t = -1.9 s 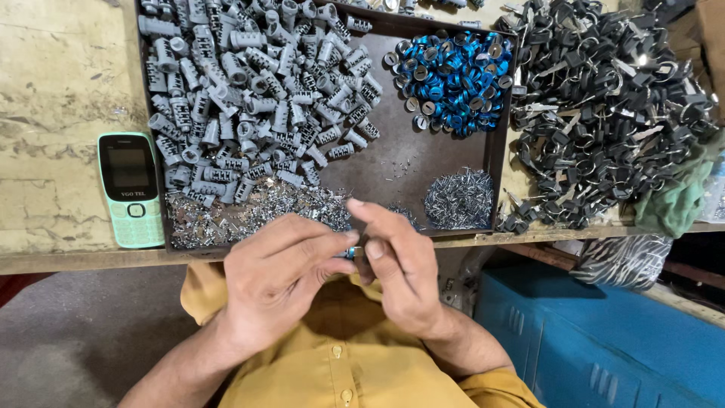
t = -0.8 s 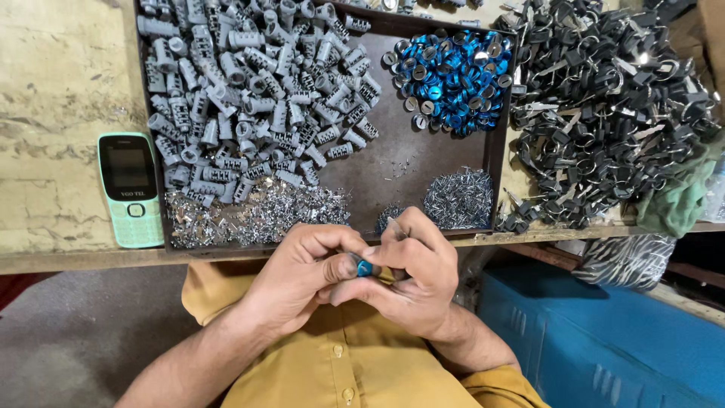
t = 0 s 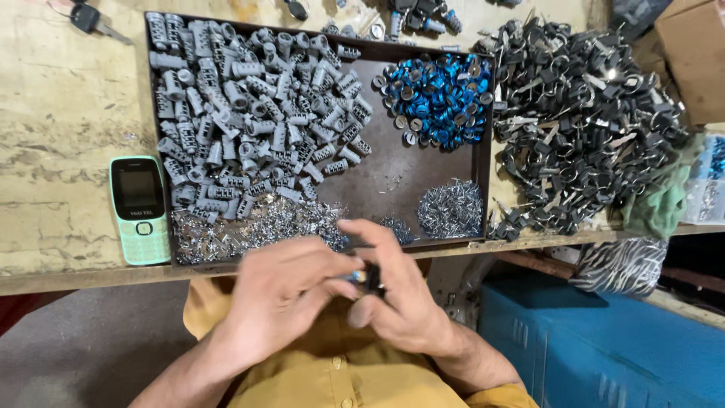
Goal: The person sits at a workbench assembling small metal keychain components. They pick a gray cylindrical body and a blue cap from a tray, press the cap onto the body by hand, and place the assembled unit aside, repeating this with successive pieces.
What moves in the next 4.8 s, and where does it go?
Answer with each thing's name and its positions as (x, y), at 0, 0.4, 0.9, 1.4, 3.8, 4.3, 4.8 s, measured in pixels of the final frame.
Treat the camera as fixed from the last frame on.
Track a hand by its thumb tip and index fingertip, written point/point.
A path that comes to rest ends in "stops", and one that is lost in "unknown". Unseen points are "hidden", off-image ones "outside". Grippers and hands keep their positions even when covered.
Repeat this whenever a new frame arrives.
gray lock cylinder with blue cap: (353, 277) (324, 275) hidden hidden hidden hidden hidden
black-headed keys on a ring: (374, 281) (368, 266) hidden hidden hidden hidden hidden
left hand: (342, 285)/(352, 267) (311, 292)/(270, 235) (259, 257)/(244, 253) (253, 244)/(244, 243) (186, 46)/(185, 23) (352, 291)/(343, 279) (354, 283)/(354, 274)
right hand: (350, 298)/(350, 220) (345, 286)/(335, 263) (298, 266)/(288, 241) (304, 231)/(295, 226) (329, 225)/(325, 220) (354, 278)/(358, 277) (361, 276)/(365, 269)

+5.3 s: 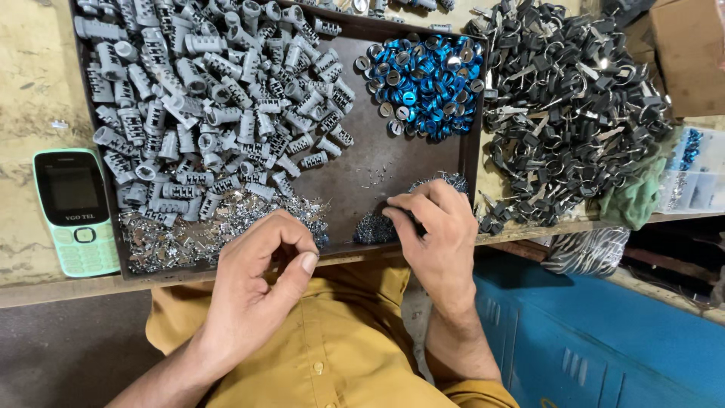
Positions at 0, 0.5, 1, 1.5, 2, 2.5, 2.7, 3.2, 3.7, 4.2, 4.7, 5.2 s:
tiny metal shutter plate: (348, 283) (353, 276) (358, 268) (356, 279) hidden hidden hidden (367, 273) (363, 274) (353, 271) (344, 273) (310, 267)
left hand: (310, 260)/(303, 257) (305, 266)/(294, 265) (348, 271)/(343, 274) (349, 281)/(345, 281) (348, 269)/(347, 269) (357, 267)/(353, 266) (364, 268)/(360, 271) (356, 269)/(358, 272) (355, 275)/(354, 275) (347, 271)/(341, 273) (337, 272)/(331, 275) (303, 270)/(300, 274)
right hand: (388, 207)/(394, 199) (388, 197)/(394, 192) (369, 265)/(367, 262) (361, 277)/(367, 270) (442, 212)/(448, 198) (482, 201)/(485, 203) (453, 236)/(450, 239) (369, 272)/(382, 269) (364, 277)/(377, 274) (354, 274)/(366, 271) (349, 269)/(364, 254) (336, 145)/(331, 126)

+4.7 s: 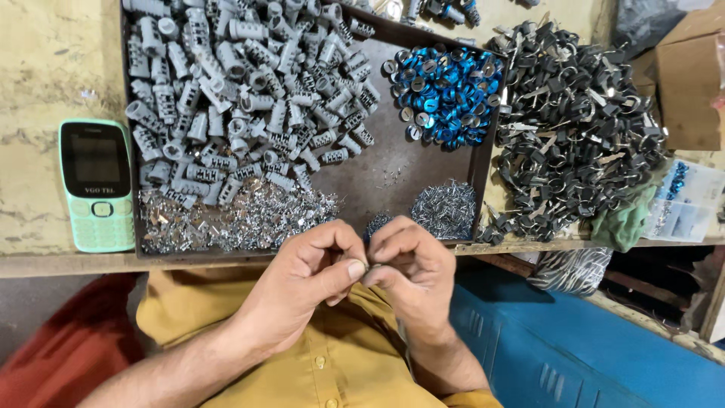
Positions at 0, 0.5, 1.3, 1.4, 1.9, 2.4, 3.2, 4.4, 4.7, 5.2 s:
gray cylindrical lock body: (364, 136) (365, 131) (365, 257) (368, 256) (363, 269) (364, 264) hidden hidden (388, 261) (385, 263)
blue metal cap: hidden hidden hidden hidden hidden hidden hidden (404, 250) (420, 265) (431, 281)
tiny metal shutter plate: (367, 266) (339, 258) (364, 256) hidden hidden hidden hidden hidden hidden hidden
left hand: (362, 264)/(355, 268) (331, 260)/(328, 263) (358, 258)/(351, 262) (361, 258)/(354, 261) (372, 277)/(354, 275) (360, 273)/(360, 265) (360, 244)/(361, 236) (407, 263)/(406, 255) (431, 290)/(431, 281) (432, 299)/(439, 298)
right hand: (371, 263)/(388, 250) (371, 142)/(372, 122) (376, 252)/(383, 238) (378, 251)/(386, 237) (390, 259)/(394, 255) (388, 262)/(395, 258) (434, 196)/(447, 183) (424, 252)/(424, 234) (413, 274)/(417, 241) (423, 283)/(423, 268)

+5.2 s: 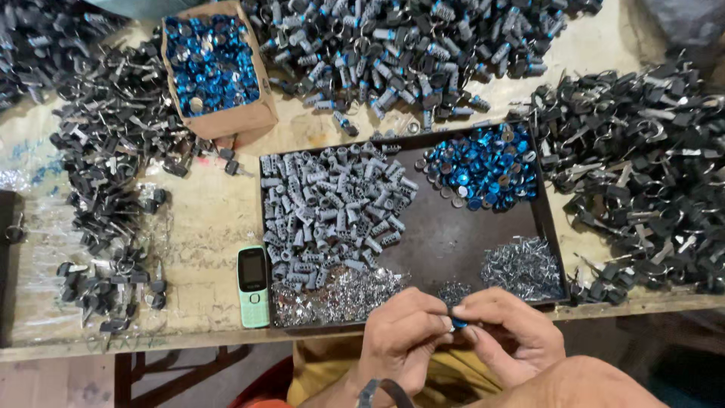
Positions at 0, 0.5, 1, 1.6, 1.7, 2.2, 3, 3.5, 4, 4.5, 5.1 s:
gray cylindrical lock body: (451, 324) (442, 321) (434, 318) (437, 311) (438, 311) (430, 318) (433, 316) hidden hidden hidden (445, 210)
blue metal cap: (459, 322) (444, 314) (431, 306) (428, 303) (427, 304) (421, 312) hidden hidden hidden hidden hidden
black-headed keys on a ring: hidden hidden (579, 279) (570, 287) (576, 282) (527, 309) (434, 317) (478, 237) (438, 222) (431, 205) (431, 205)
left hand: (449, 333)/(444, 327) (439, 333)/(439, 294) (431, 313)/(432, 301) (426, 308)/(427, 298) (425, 309)/(425, 300) (419, 314)/(421, 305) (397, 335)/(391, 315) (364, 312)/(354, 296) (342, 296)/(338, 289) (344, 295)/(341, 289) (389, 331)/(395, 334)
right hand: (471, 332)/(463, 315) (436, 345)/(441, 314) (578, 282)/(579, 257) (570, 300)/(566, 266) (594, 292)/(592, 263) (527, 314)/(539, 298) (417, 343)/(417, 308) (455, 257)/(452, 229) (411, 237)/(405, 218) (388, 275)/(377, 266) (408, 334)/(409, 320)

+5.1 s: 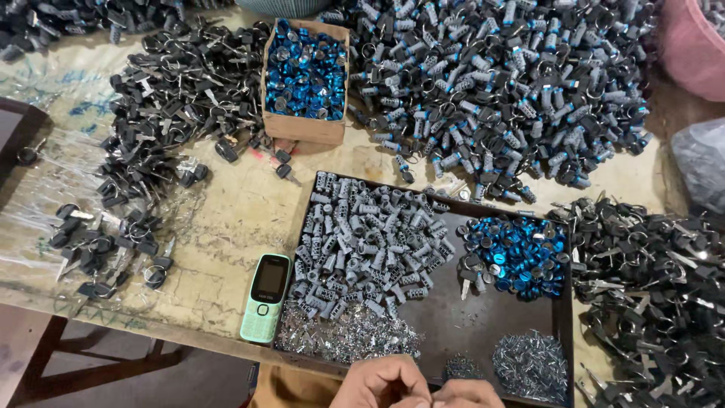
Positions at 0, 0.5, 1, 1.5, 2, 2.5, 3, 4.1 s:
left hand: (417, 393)/(417, 398) (434, 400)/(424, 400) (425, 383)/(419, 383) (423, 353)/(416, 353) (440, 367)/(434, 367) (433, 366)/(428, 370) stops
right hand: (431, 401)/(435, 387) (476, 369)/(483, 353) (490, 326)/(497, 320) (484, 319)/(489, 311) (459, 371)/(459, 366) (451, 372)/(454, 366) (453, 371)/(452, 361) (519, 364)/(521, 340)

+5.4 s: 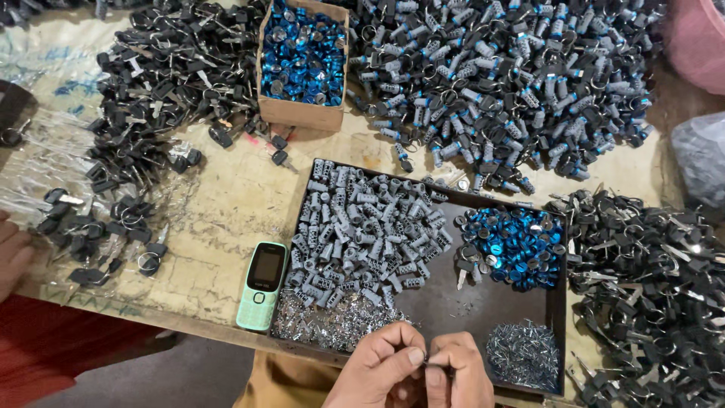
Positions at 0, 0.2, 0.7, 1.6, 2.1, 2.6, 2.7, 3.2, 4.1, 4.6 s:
gray cylindrical lock body: hidden hidden hidden hidden (423, 353) (412, 363) (412, 365) (420, 356) hidden hidden
blue metal cap: hidden hidden hidden hidden hidden hidden hidden hidden (453, 348) (434, 354)
left hand: (421, 353)/(418, 358) (417, 354)/(415, 359) (412, 354)/(408, 356) (390, 343)/(383, 344) (403, 349)/(394, 351) (401, 366)/(385, 358) (402, 366)/(385, 359) (410, 360)/(406, 352) (420, 360)/(413, 349) (421, 365)/(414, 357)
right hand: (436, 364)/(439, 359) (432, 359)/(442, 357) (431, 370)/(439, 356) (423, 310)/(420, 287) (431, 358)/(427, 338) (423, 366)/(417, 351) (422, 367)/(418, 352) (426, 367)/(432, 350) (465, 342)/(461, 330) (442, 366)/(440, 346)

